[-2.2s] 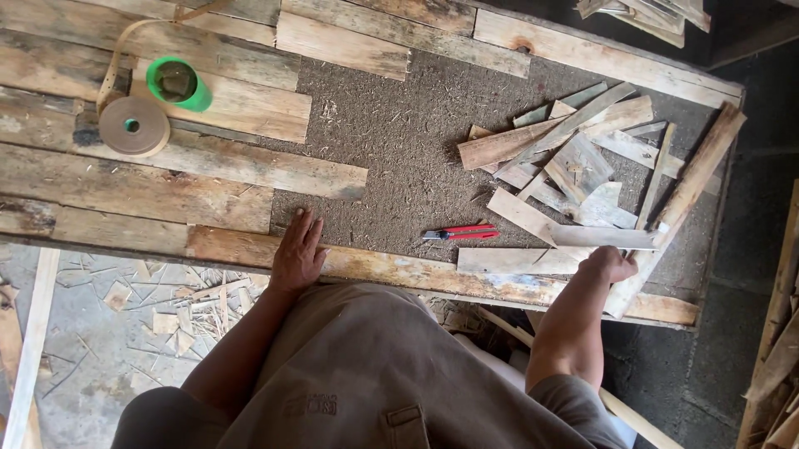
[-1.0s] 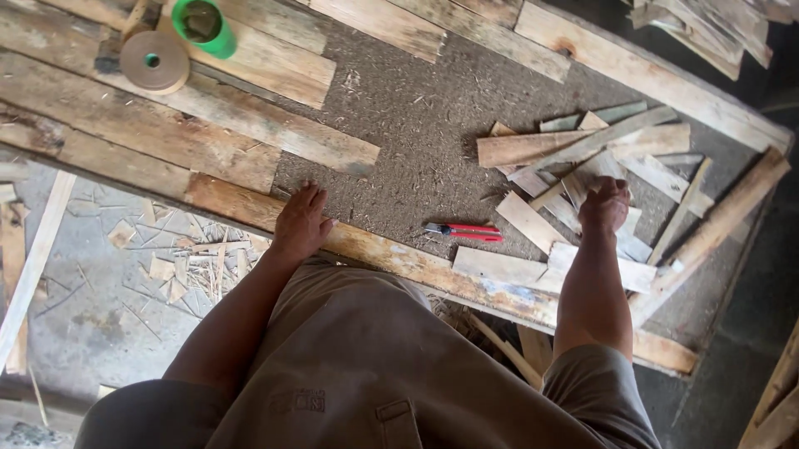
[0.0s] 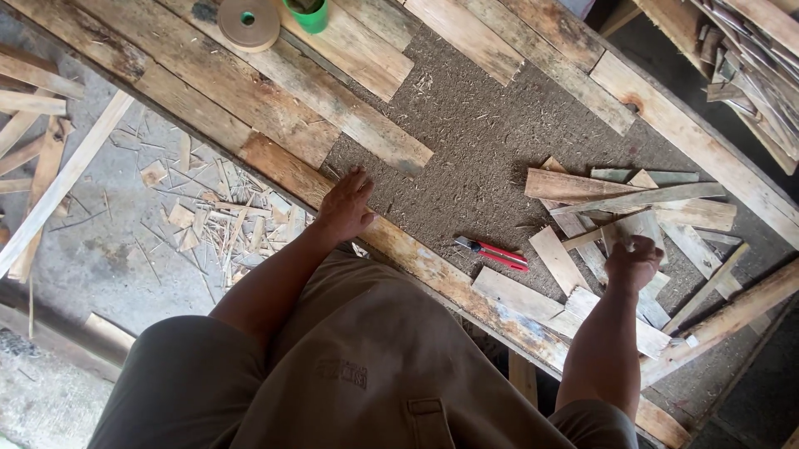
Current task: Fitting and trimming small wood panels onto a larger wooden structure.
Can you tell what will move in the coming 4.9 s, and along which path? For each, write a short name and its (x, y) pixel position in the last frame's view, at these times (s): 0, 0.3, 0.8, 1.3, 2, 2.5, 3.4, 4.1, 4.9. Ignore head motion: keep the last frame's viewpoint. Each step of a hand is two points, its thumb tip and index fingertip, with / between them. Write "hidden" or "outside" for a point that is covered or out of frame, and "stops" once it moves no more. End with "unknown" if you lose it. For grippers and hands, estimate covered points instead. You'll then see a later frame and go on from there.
small piece of brown paper tape: hidden hidden hidden hidden (534, 173) (343, 72) (277, 20) (291, 1) (309, 13)
left hand: (373, 215)/(369, 180) (372, 215)/(370, 178) (375, 217)/(370, 178) (372, 218)/(368, 179) (382, 193)/(372, 164) (339, 68)/(347, 72) (280, 22)/(285, 20) outside (306, 12)/(283, 24)
right hand: (623, 242)/(633, 238) (619, 244)/(624, 241) (639, 248)/(641, 248) (636, 244)/(637, 246) (543, 173)/(545, 171) (355, 70)/(364, 58) (273, 12)/(269, 6) (301, 4)/(308, 3) (316, 9)/outside

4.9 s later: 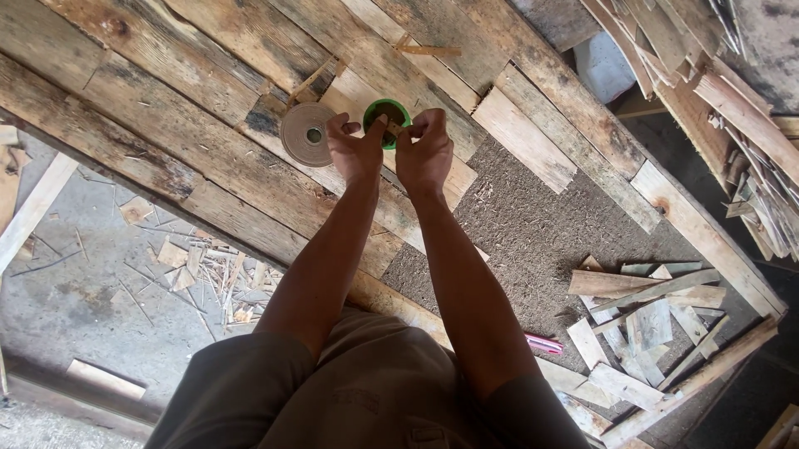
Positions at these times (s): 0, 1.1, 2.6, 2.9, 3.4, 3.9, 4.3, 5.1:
small piece of brown paper tape: (390, 126) (413, 101) (509, 137) (509, 134) (559, 164) (560, 176) (555, 176) (499, 106)
short pale veneer panel: (524, 140) (524, 140) (524, 140) (528, 140) (520, 134) (519, 139) (517, 140) (546, 149)
left hand: (382, 119)/(346, 117) (370, 113)/(356, 86) (480, 152)/(480, 108) (486, 150)/(487, 104) (482, 143)/(482, 103) (481, 140)/(480, 100) (480, 141)/(479, 99) (481, 146)/(480, 106)
right hand: (404, 131)/(418, 122) (388, 156)/(384, 110) (517, 138)/(513, 140) (515, 135)/(511, 137) (560, 167)/(555, 168) (560, 179)/(558, 182) (558, 181)/(554, 184) (514, 102)/(512, 106)

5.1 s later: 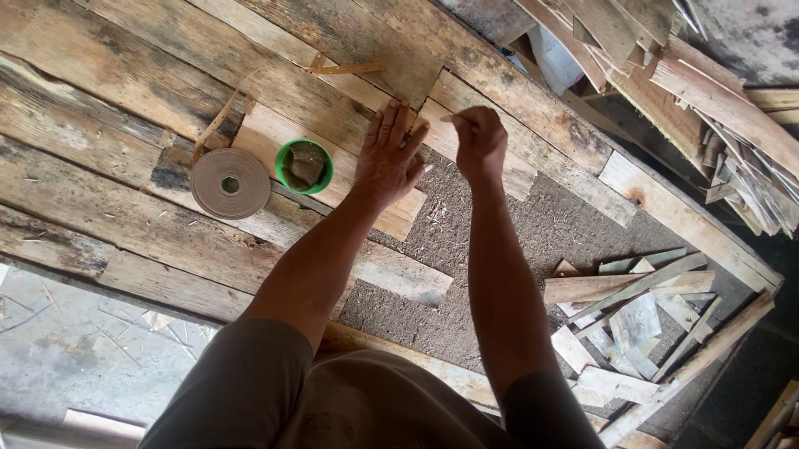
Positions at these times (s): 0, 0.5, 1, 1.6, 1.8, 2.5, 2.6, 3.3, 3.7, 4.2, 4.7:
small piece of brown paper tape: (447, 118) (420, 102) (419, 103) (420, 102) (419, 101) (418, 103) (419, 101) (419, 99) (419, 102) (418, 107) (416, 111)
right hand: (463, 113)/(462, 117) (431, 95)/(434, 97) (431, 99)/(432, 100) (425, 96)/(430, 100) (420, 96)/(429, 100) (421, 98)/(444, 98) (424, 99)/(446, 99) (422, 87)/(443, 96) (421, 92)/(445, 98) (428, 98)/(442, 97) (434, 94)/(444, 86)

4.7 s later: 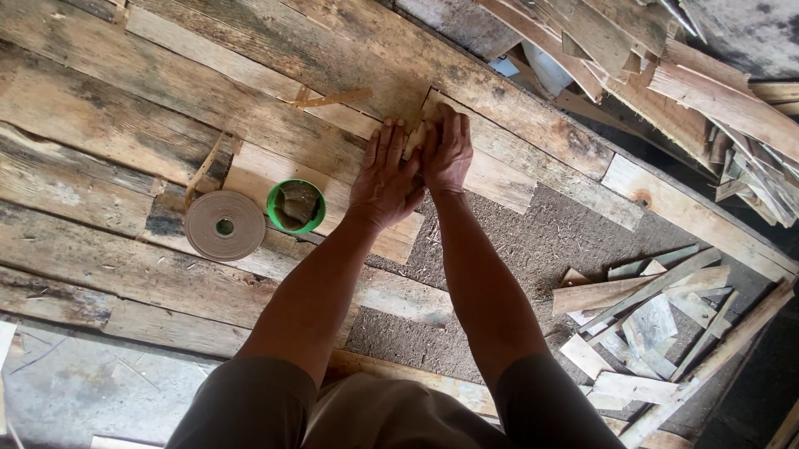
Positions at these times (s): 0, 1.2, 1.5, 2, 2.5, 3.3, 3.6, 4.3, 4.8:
small piece of brown paper tape: (415, 137) (419, 134) (419, 125) (417, 130) (430, 129) (430, 129) (430, 129) hidden hidden
left hand: (426, 184)/(415, 141) (429, 183)/(418, 135) (429, 184)/(418, 134) (427, 183)/(417, 134) (433, 181)/(422, 133) (441, 185)/(428, 128) (431, 190)/(432, 145) (360, 372)/(356, 367) (331, 391)/(324, 392)
right hand: (433, 115)/(442, 106) (429, 145)/(446, 73) (436, 114)/(438, 81) (422, 126)/(446, 73) (470, 148)/(483, 127) (449, 340)/(468, 323) (452, 370)/(470, 355) (514, 366)/(528, 357) (532, 351)/(545, 344)

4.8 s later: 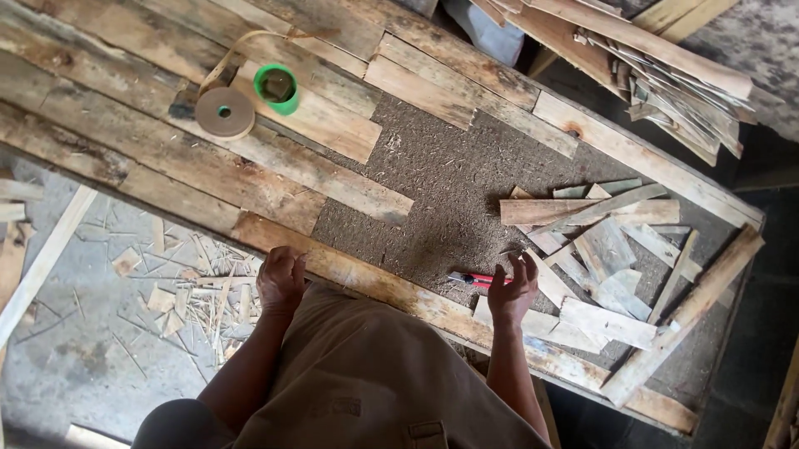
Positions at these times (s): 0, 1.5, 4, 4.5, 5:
left hand: (303, 256)/(297, 259) (305, 256)/(296, 259) (290, 236)/(275, 249) (290, 238)/(279, 251) (268, 171)/(299, 185)
right hand: (499, 267)/(509, 256) (481, 282)/(484, 263) unknown

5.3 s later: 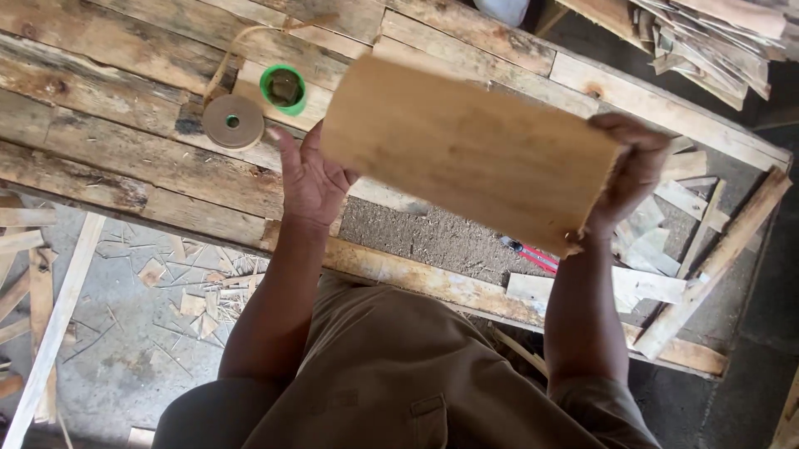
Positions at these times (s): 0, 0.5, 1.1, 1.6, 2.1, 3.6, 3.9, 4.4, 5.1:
wide tan veneer sheet: (472, 152) (435, 171) (367, 176) (365, 184) (388, 179) (524, 201) (530, 218) (525, 203) (525, 203)
reddish-brown veneer strip: (569, 179) (569, 179) (566, 190) (578, 200) (602, 200) (599, 178) stops
long narrow grey veneer strip: (624, 170) (624, 170) (659, 179) (668, 182) (659, 195) stops
cream veneer strip: (684, 166) (684, 166) (684, 166) (727, 242) (719, 283) stops
squarish grey veneer offcut: (631, 210) (631, 210) (631, 210) (668, 245) (675, 258) stops
grey-green veneer strip: (623, 153) (623, 153) (623, 153) (683, 180) (693, 180) stops
left hand: (275, 137)/(335, 120) (335, 160)/(332, 151) (279, 209)/(281, 196) (283, 231)/(286, 218) (307, 221)/(308, 207) (369, 209)/(370, 202) (342, 192)/(322, 165) (344, 190)/(324, 159) (343, 188)/(324, 157)
right hand: (584, 148)/(620, 136) (539, 190)/(545, 169) (548, 205)/(581, 158) (572, 211)/(616, 188) (554, 204)/(575, 169) (559, 213)/(555, 202) (562, 224)/(564, 215) (439, 205)/(450, 170) (423, 201)/(432, 167)

